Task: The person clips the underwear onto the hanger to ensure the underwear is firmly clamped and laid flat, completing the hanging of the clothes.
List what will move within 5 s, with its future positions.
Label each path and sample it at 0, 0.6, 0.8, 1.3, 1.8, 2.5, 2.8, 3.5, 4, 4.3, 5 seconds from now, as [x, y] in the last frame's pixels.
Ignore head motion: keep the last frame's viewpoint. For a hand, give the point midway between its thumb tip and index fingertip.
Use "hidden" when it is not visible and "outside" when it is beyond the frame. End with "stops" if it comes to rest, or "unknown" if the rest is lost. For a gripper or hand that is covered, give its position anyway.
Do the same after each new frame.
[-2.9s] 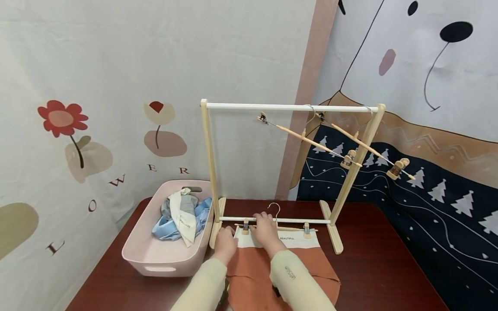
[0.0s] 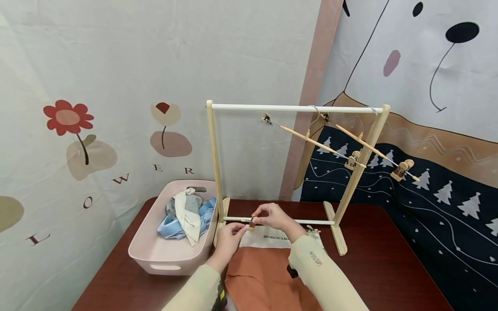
orange underwear with white waistband: [269, 273] [268, 273] [270, 274] [279, 272] [280, 272] [284, 271] [287, 272] stops
wooden clip hanger: [282, 226] [280, 226] [279, 227] [276, 230] [275, 233] [275, 232] [275, 232] [271, 237] stops
left hand: [240, 228] [237, 228] [235, 228] [232, 229] [229, 229] [277, 233] [284, 238] [283, 244] [287, 234] [292, 232] [295, 222]
right hand: [246, 221] [241, 221] [242, 221] [282, 240] [307, 256] [308, 255] [307, 256] [307, 258] [307, 254] [310, 240] [307, 233]

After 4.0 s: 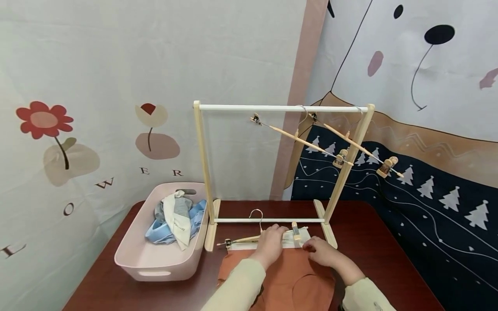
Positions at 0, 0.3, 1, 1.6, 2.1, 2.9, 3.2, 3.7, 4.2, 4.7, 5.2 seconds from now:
left hand: [278, 234] [283, 231] [287, 221] [285, 216] [285, 217] [286, 220] stops
right hand: [299, 253] [301, 238] [298, 232] [300, 226] [303, 231] [305, 232] [305, 233] [297, 235] stops

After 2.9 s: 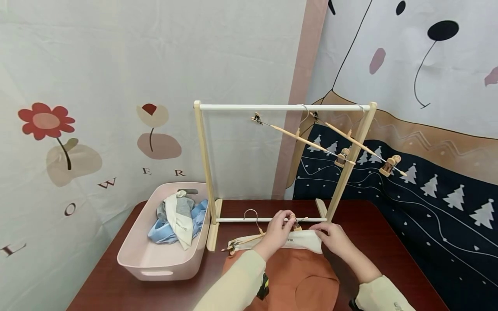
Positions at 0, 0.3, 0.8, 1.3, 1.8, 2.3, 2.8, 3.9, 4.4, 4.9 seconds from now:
orange underwear with white waistband: [283, 272] [283, 273] [284, 273] [284, 273] [284, 274] [285, 273] [285, 273] [275, 275] stops
left hand: [288, 220] [289, 219] [290, 219] [290, 219] [290, 219] [290, 220] [291, 221] [233, 237] [231, 242] [231, 229]
right hand: [307, 232] [307, 232] [299, 235] [299, 234] [299, 235] [299, 232] [296, 228] [298, 234] [296, 234] [294, 229]

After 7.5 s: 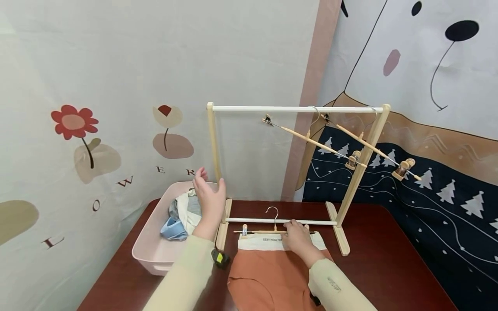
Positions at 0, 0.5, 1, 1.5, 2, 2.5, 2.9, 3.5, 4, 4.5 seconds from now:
orange underwear with white waistband: [280, 272] [280, 273] [279, 272] [279, 273] [277, 262] [276, 229] [274, 195] [258, 178] [255, 182] [253, 184]
wooden clip hanger: [275, 232] [276, 232] [276, 231] [276, 229] [277, 214] [278, 185] [272, 155] [252, 128] [255, 133] [254, 139]
right hand: [276, 231] [271, 232] [268, 230] [268, 227] [269, 213] [269, 185] [262, 153] [241, 125] [245, 133] [248, 139]

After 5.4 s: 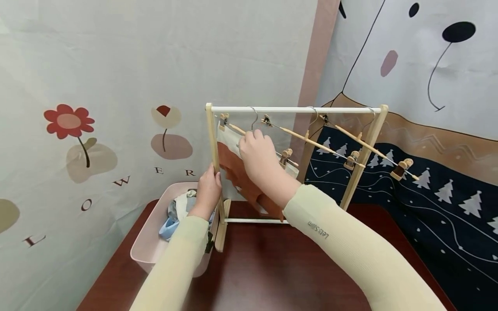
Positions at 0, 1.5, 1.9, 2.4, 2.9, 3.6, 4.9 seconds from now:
gray underwear with cream waistband: [181, 205] [181, 205] [181, 205] [181, 205] [179, 210] hidden [199, 208]
left hand: [209, 168] [193, 261] [191, 266] stops
right hand: [240, 149] [215, 225] [200, 226] [192, 229] [186, 238] unknown

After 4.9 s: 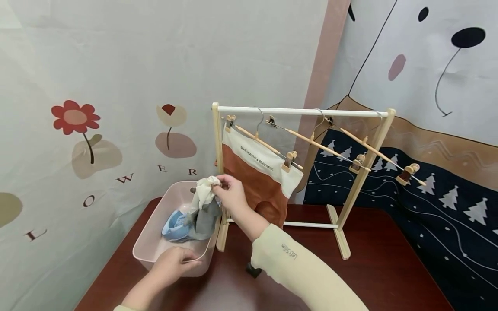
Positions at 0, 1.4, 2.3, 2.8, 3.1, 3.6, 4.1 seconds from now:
gray underwear with cream waistband: [204, 208] [271, 252] [286, 267] stops
left hand: [192, 267] [193, 265] [194, 254] [246, 267] [264, 263] [268, 267] [258, 252]
right hand: [204, 184] [270, 224] [299, 245] [304, 257] [307, 264] [300, 263] [305, 264]

